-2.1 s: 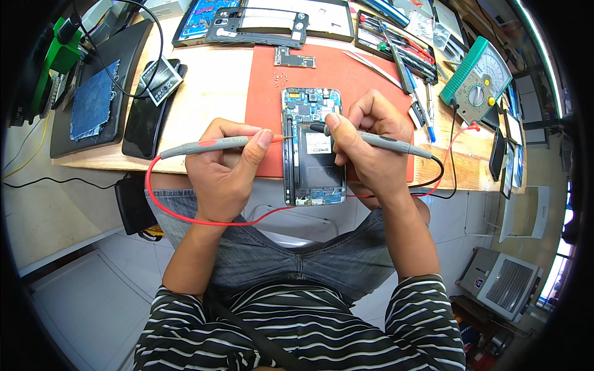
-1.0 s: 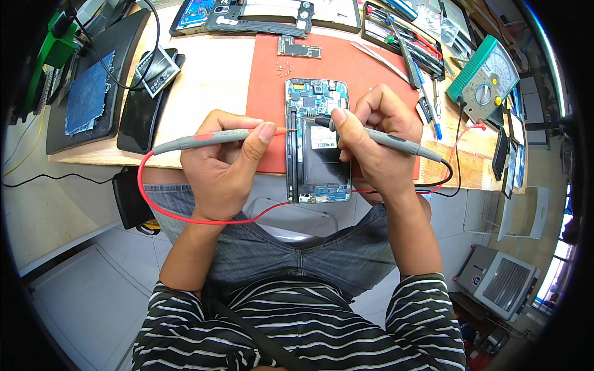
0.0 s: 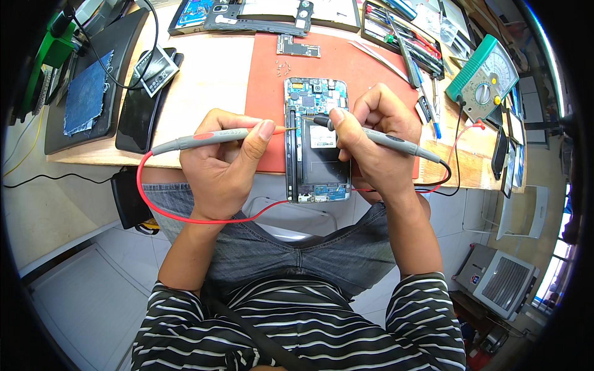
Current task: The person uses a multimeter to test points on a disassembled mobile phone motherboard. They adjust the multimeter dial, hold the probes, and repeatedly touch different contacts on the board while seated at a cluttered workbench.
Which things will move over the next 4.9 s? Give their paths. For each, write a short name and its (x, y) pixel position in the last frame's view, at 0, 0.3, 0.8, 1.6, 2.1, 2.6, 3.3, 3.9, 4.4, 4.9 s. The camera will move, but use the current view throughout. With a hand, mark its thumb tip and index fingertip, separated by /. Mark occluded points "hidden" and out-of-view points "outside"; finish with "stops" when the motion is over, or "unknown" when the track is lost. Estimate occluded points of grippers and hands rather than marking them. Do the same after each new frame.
gray multimeter probe with black tip and black lead: (378, 136) (377, 137) (366, 139) (365, 139) (364, 139) (364, 140) (371, 141) (378, 140) stops
left hand: (266, 129)/(255, 127) (266, 129)/(256, 127) (252, 126)/(244, 128) (255, 126)/(247, 127) (252, 129)/(247, 129) (251, 128)/(246, 129) (261, 128)/(253, 131) (272, 127)/(262, 131) stops
right hand: (332, 112)/(354, 125) (330, 113)/(353, 127) (322, 114)/(343, 122) (322, 116)/(345, 124) (322, 118)/(343, 123) (321, 117)/(342, 124) (326, 118)/(347, 126) (333, 117)/(357, 125) (333, 116)/(357, 124) (329, 118)/(353, 127)

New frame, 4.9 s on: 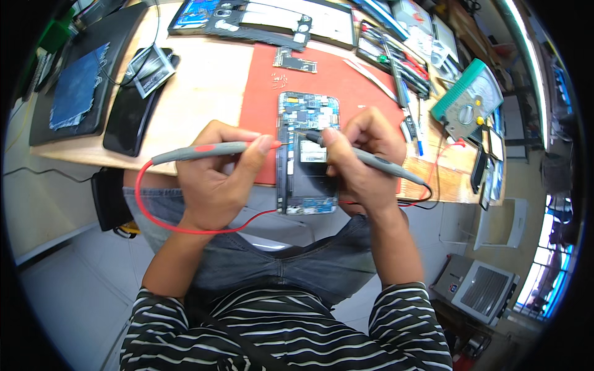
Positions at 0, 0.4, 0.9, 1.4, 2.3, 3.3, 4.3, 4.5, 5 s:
gray multimeter probe with red tip and red lead: (214, 149) (207, 150) (208, 149) (207, 150) (215, 151) (203, 147) (221, 133) (223, 133) (225, 137)
gray multimeter probe with black tip and black lead: (366, 157) (358, 158) (358, 157) (357, 158) (384, 153) (392, 159) (379, 157) stops
left hand: (263, 140)/(253, 140) (256, 143)/(248, 141) (258, 140)/(248, 138) (256, 139)/(247, 139) (263, 141)/(254, 142) (257, 135)/(244, 128) (277, 125)/(263, 120) (282, 125)/(266, 120) (284, 128)/(267, 122)
right hand: (320, 133)/(343, 143) (314, 133)/(336, 144) (315, 133)/(337, 143) (315, 132)/(336, 142) (359, 120)/(373, 133) (363, 131)/(384, 144) (344, 128)/(366, 142) stops

